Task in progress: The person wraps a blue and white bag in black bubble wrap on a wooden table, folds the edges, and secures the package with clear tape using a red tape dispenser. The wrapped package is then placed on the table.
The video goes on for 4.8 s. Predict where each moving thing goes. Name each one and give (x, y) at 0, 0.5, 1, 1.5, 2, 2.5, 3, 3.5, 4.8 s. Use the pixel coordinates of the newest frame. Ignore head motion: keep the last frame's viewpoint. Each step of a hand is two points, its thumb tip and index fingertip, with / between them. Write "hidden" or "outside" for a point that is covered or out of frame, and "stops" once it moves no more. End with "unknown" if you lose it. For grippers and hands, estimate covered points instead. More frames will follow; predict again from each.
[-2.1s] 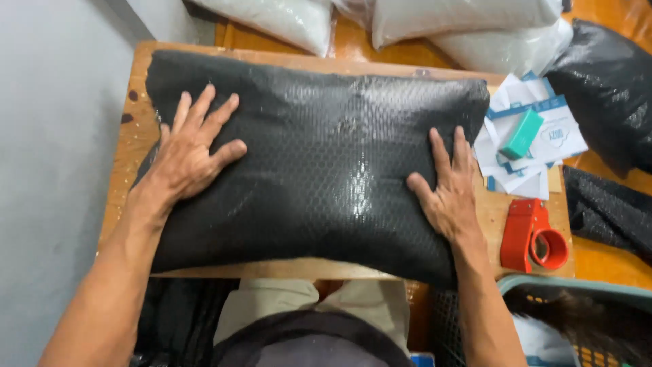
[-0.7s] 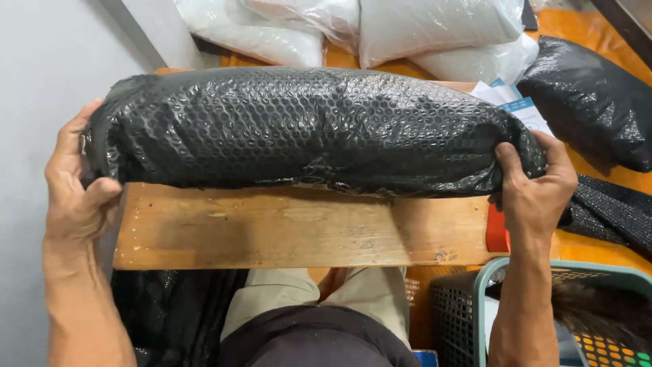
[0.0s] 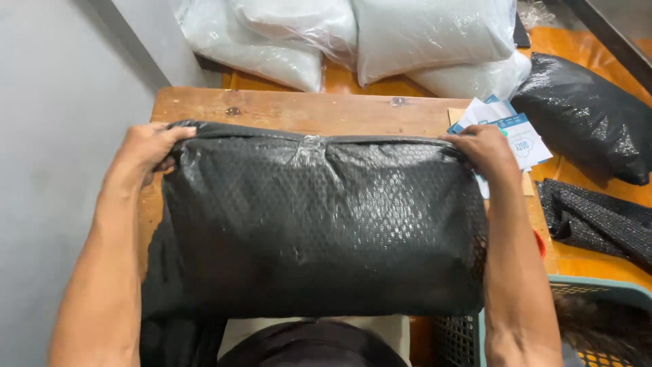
black bubble-wrapped package: (321, 222) (314, 216) (307, 217) (306, 211) stops
red tape dispenser: (539, 243) (539, 243) (539, 243) (516, 223) (494, 246) (405, 266) (380, 276) (370, 297) (386, 285)
left hand: (193, 129)/(171, 135) (304, 162)/(284, 137) (311, 170)/(293, 128) (375, 271)/(379, 205) (370, 205)/(393, 192) (372, 226)/(388, 238) (354, 226)/(362, 235) (326, 221)/(337, 225) (342, 284)/(353, 269)
right hand: (439, 137)/(454, 146) (392, 156)/(404, 135) (430, 161)/(449, 140) (497, 228)/(514, 239) (505, 273)/(492, 238) (416, 289)/(412, 260) (386, 302)/(392, 277) (364, 330)/(389, 292) (369, 312)/(404, 271)

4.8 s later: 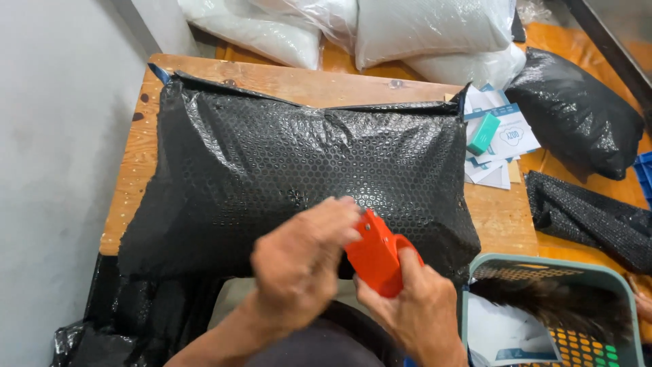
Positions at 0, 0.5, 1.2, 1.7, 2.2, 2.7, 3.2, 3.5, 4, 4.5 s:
black bubble-wrapped package: (304, 186) (304, 186) (304, 186) (304, 186) (304, 186) (304, 186) (288, 193) (285, 198) (286, 195) (292, 192)
red tape dispenser: (379, 255) (378, 184) (524, 195) (509, 203) stops
strip of clear tape: hidden (403, 243) (364, 208) (394, 224) (372, 241) (477, 261) (475, 91) (449, 104) (441, 120) (440, 135)
left hand: (344, 240)/(355, 227) (392, 247)/(401, 229) (348, 186)/(366, 183) (349, 183)/(369, 189) (360, 206)/(375, 214) (401, 132)/(367, 146) (458, 166)/(454, 121) (450, 163)/(464, 143) (450, 164)/(463, 149) (452, 100)/(444, 87)
right hand: (361, 281)/(397, 242) (387, 218)/(402, 220) (499, 196)/(527, 208) (431, 218)/(478, 190) (394, 269)/(381, 260) (515, 222)/(499, 226) (491, 66)/(489, 69) (451, 79)/(448, 81) (449, 107)/(440, 108) (443, 132)/(437, 124)

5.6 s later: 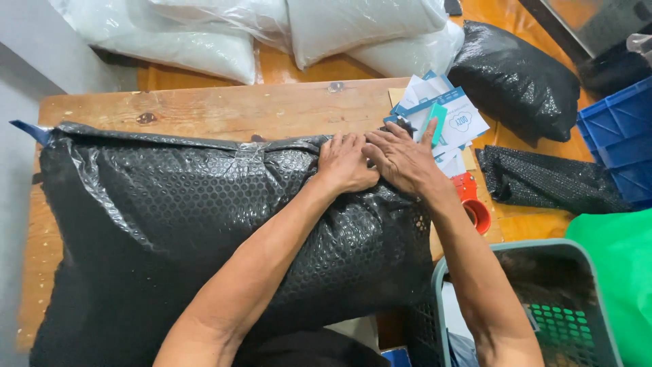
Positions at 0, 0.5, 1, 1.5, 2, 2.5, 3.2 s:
black bubble-wrapped package: (234, 240) (235, 238) (239, 236) (236, 232) (237, 233) (255, 231) (261, 247)
left hand: (385, 169)/(363, 145) (361, 148)/(369, 142) (376, 148)/(374, 134) (385, 165)/(369, 131) (379, 172)/(364, 139) (244, 141)/(213, 106) (107, 201)/(28, 204)
right hand: (363, 142)/(364, 137) (372, 150)/(370, 133) (415, 156)/(422, 137) (387, 123)/(416, 118) (368, 131)/(356, 130) (357, 142)/(368, 120) (392, 156)/(402, 129)

